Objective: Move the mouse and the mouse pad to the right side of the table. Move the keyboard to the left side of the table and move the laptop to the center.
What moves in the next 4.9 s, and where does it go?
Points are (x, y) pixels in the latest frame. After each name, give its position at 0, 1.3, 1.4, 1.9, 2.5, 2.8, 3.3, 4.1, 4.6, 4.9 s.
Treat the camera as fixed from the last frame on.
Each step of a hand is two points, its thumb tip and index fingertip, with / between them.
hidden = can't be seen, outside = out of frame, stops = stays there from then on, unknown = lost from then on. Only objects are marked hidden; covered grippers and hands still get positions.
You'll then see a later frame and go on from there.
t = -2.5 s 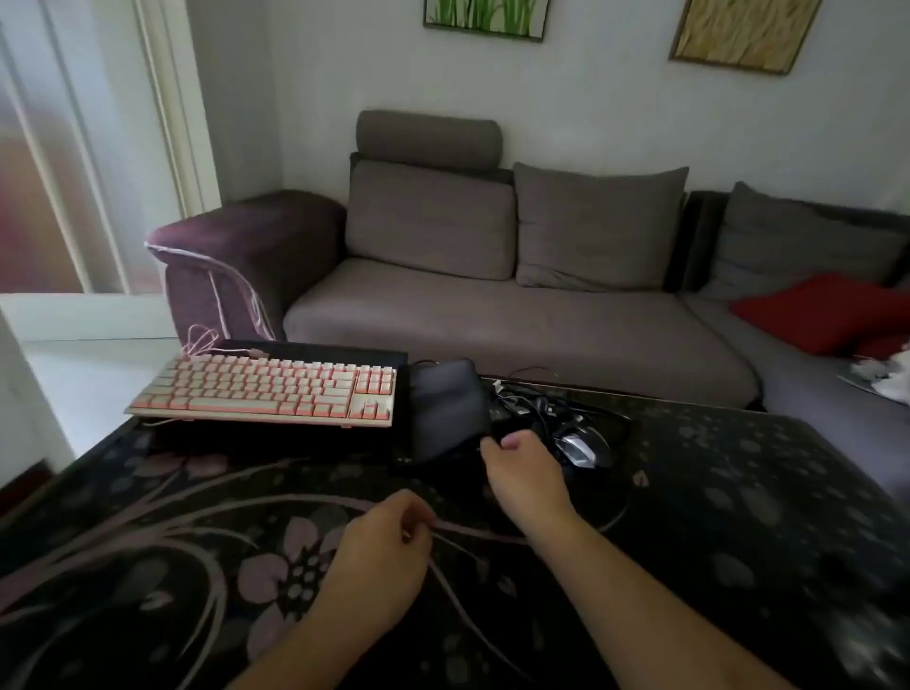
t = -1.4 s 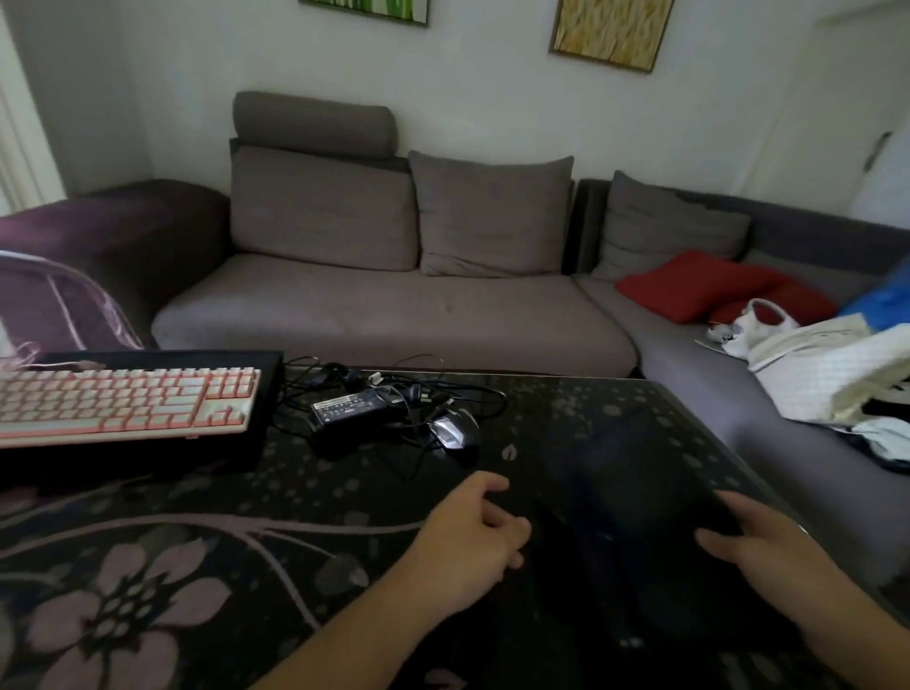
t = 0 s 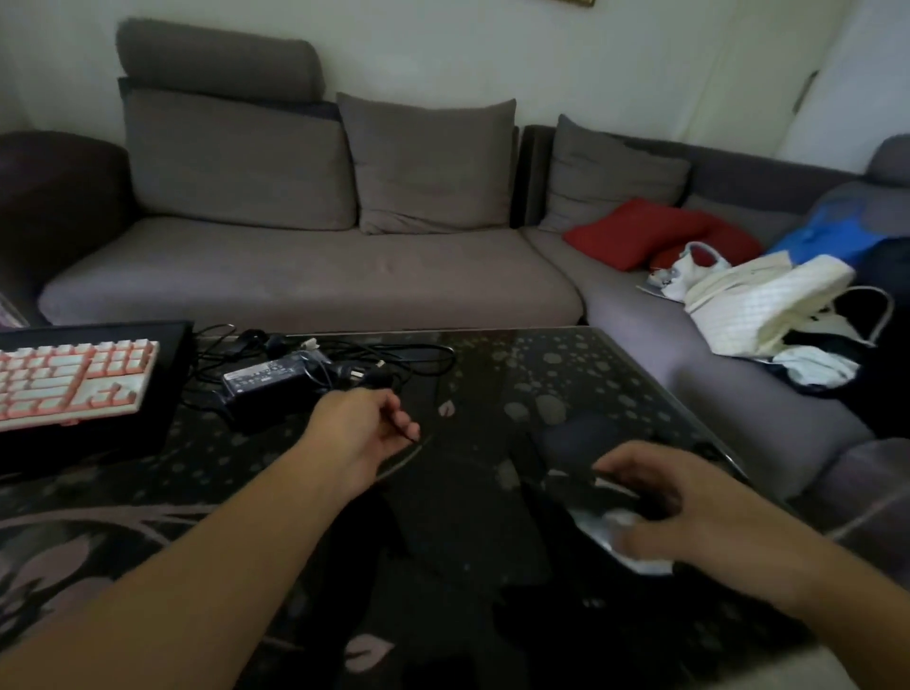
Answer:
black and silver wired mouse: (626, 535) (661, 584) stops
white and pink keyboard: (68, 381) (68, 381) (68, 381) (68, 381) (68, 381) (68, 381) (68, 381) outside outside outside
left hand: (390, 401)/(404, 398) (464, 453)/(474, 461) (438, 430)/(451, 425) (554, 445)/(584, 458) (584, 506)/(585, 430) (471, 445)/(471, 443) (565, 515)/(608, 469) outside unknown
right hand: (611, 554)/(587, 499) (650, 469)/(624, 502) (668, 471)/(643, 498) (627, 426)/(610, 379) (639, 471)/(622, 483) (693, 478)/(699, 453) (597, 509)/(618, 457) outside outside outside

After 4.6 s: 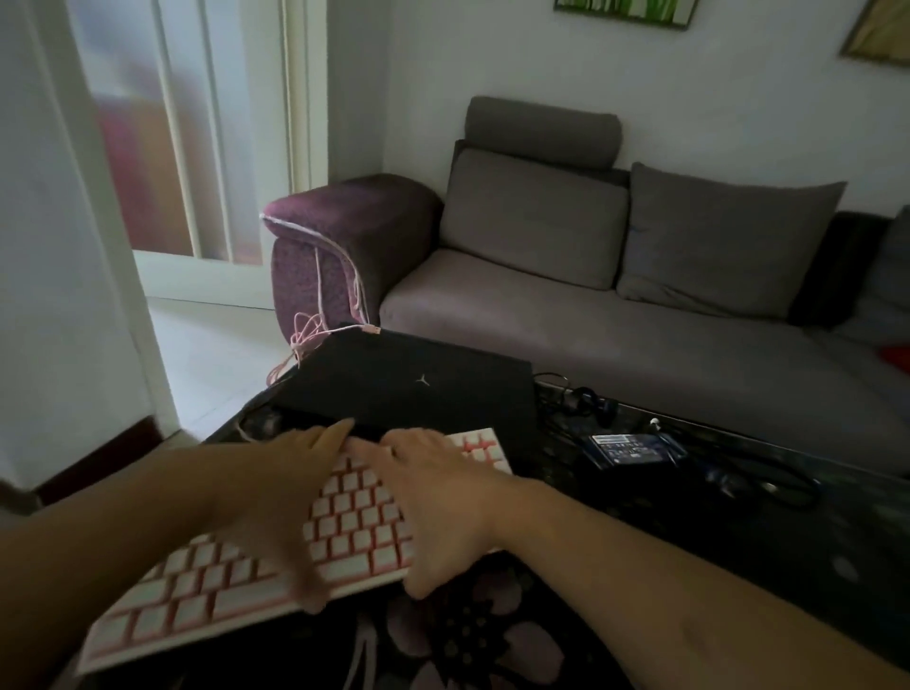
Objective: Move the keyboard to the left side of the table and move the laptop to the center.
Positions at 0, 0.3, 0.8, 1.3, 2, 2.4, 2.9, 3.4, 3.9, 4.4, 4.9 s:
white and pink keyboard: (306, 541) (219, 594) (236, 585) (311, 529) stops
black laptop: (412, 384) (412, 384) (412, 384) (423, 383) (677, 398) outside (760, 646) (768, 614) stops
black power adapter with lead: (636, 455) (636, 455) (636, 455) (636, 455) (636, 455) (636, 455) (636, 455) (636, 455) (671, 445) outside outside
black power cord with plug: (754, 479) (754, 479) (754, 479) (754, 479) (754, 479) (754, 479) (754, 479) (754, 479) (808, 483) outside outside
right hand: (403, 587)/(341, 444) (341, 630)/(281, 481) (391, 485)/(385, 457) (490, 410)/(514, 415) (839, 486)/(858, 466) outside outside (816, 558)/(831, 512) (701, 469)/(709, 459) outside outside

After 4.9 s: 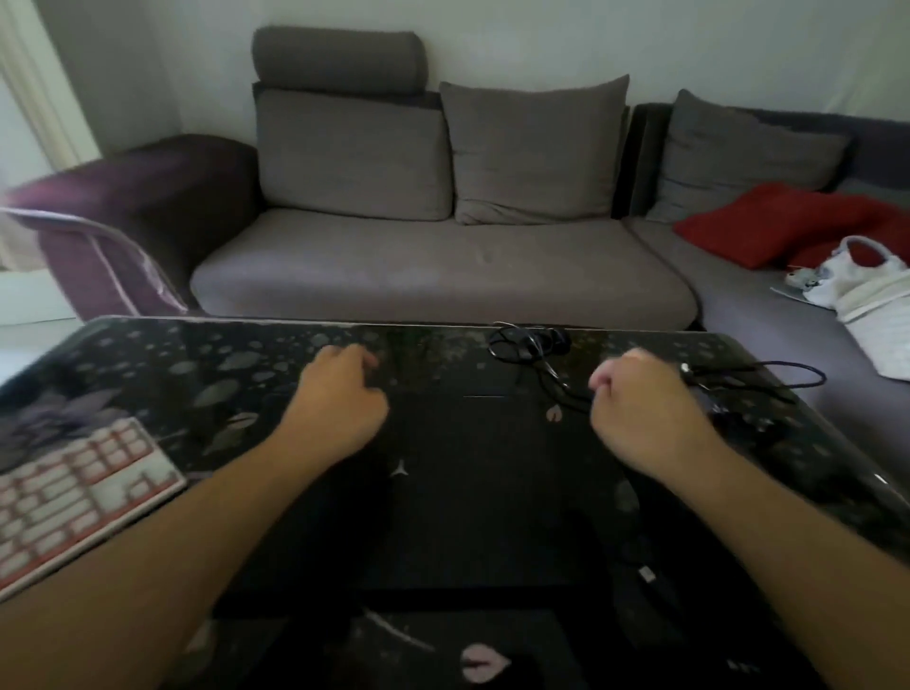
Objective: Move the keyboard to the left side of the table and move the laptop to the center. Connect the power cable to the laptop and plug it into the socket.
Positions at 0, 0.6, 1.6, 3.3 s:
black laptop: (401, 484) (386, 469) (397, 447) (432, 457)
black power cord with plug: (761, 378) (761, 378) (761, 378) (812, 286)
left hand: (372, 396)/(372, 367) (272, 479)/(241, 435) (281, 455)/(253, 416) (593, 461)/(614, 459)
right hand: (602, 395)/(604, 412) (519, 476)/(559, 441) (512, 448)/(551, 420) (877, 276)/(871, 268)

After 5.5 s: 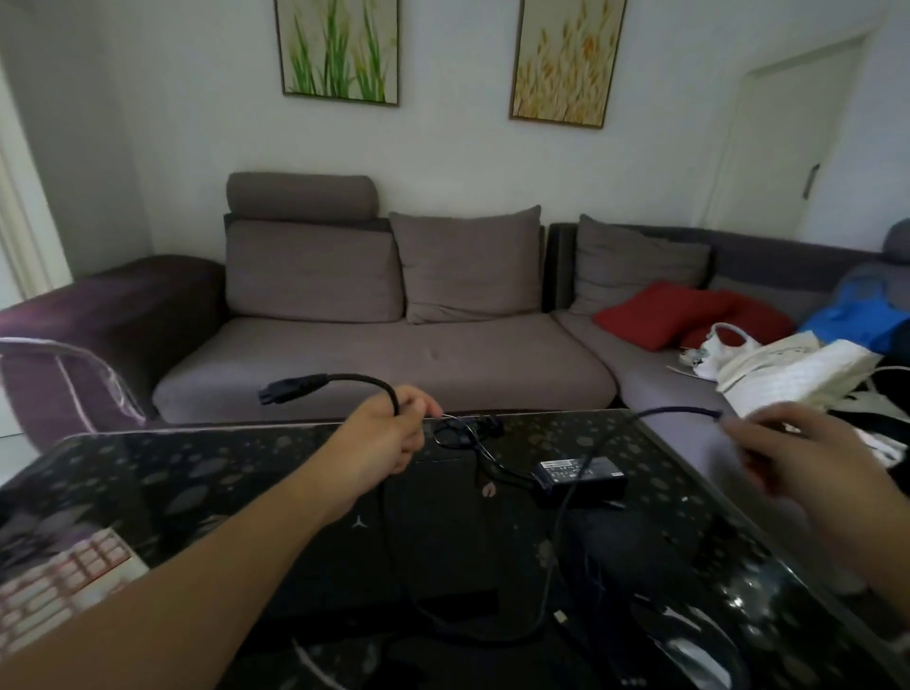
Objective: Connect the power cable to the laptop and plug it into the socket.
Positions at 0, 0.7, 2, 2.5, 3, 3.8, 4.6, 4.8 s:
black power adapter with lead: (580, 477) hidden (615, 444) (626, 447) (631, 457) (635, 475) (641, 485) (644, 481)
black power cord with plug: hidden (551, 379) (742, 431) (740, 455) (742, 466) (722, 493) (717, 498) (719, 491)

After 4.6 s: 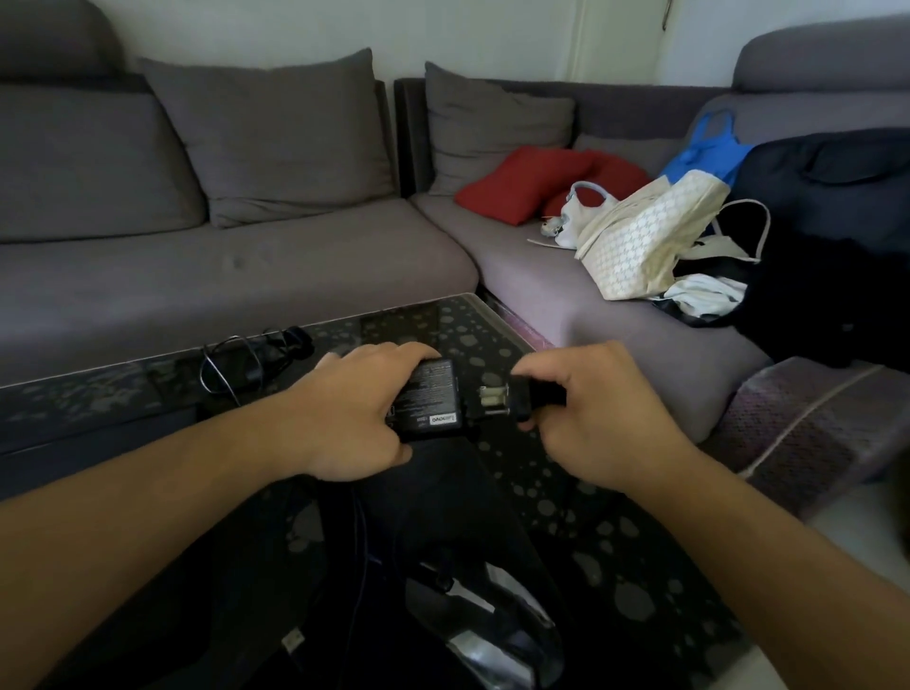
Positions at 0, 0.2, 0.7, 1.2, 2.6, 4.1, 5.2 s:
black laptop: (92, 469) (92, 469) (92, 469) (92, 469) (92, 469) (4, 569) outside
black power adapter with lead: (424, 398) (430, 391) (426, 406) (442, 345) (411, 375) (401, 382) hidden
black power cord with plug: (523, 398) (527, 386) (520, 419) (469, 370) (583, 445) (559, 392) (559, 392)
left hand: (422, 448)/(451, 359) (424, 449)/(450, 358) (409, 462)/(455, 370) (428, 404)/(452, 348) (30, 262)/(55, 236) outside unknown
right hand: (533, 412)/(515, 416) (533, 404)/(514, 404) (528, 433)/(508, 435) (471, 375)/(449, 301) (596, 494)/(589, 479) (185, 422)/(176, 426) outside

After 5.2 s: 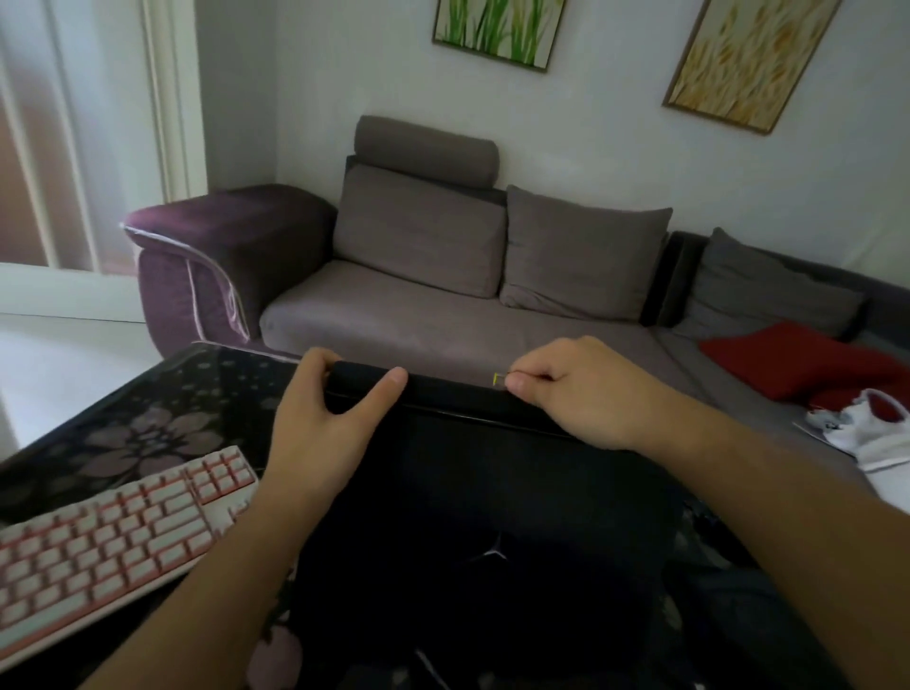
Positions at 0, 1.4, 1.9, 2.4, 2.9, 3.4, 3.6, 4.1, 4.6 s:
black laptop: (491, 541) (499, 573) (502, 571) (492, 553) (468, 524) (455, 539) (457, 540) (462, 536) (461, 521)
left hand: (401, 374)/(370, 380) (493, 427)/(466, 420) (502, 420)/(489, 401) (483, 395)/(485, 386) (465, 401)/(456, 400) (448, 436)/(446, 445) (450, 438)/(446, 443) (390, 479)/(354, 444) (379, 486)/(366, 432)
right hand: (507, 376)/(542, 411) (497, 395)/(497, 411) (487, 407)/(477, 403) (659, 403)/(647, 429) (576, 438)/(600, 459) (564, 469)/(577, 498) (567, 480)/(581, 500) (579, 536)/(607, 514) (578, 535)/(607, 510)

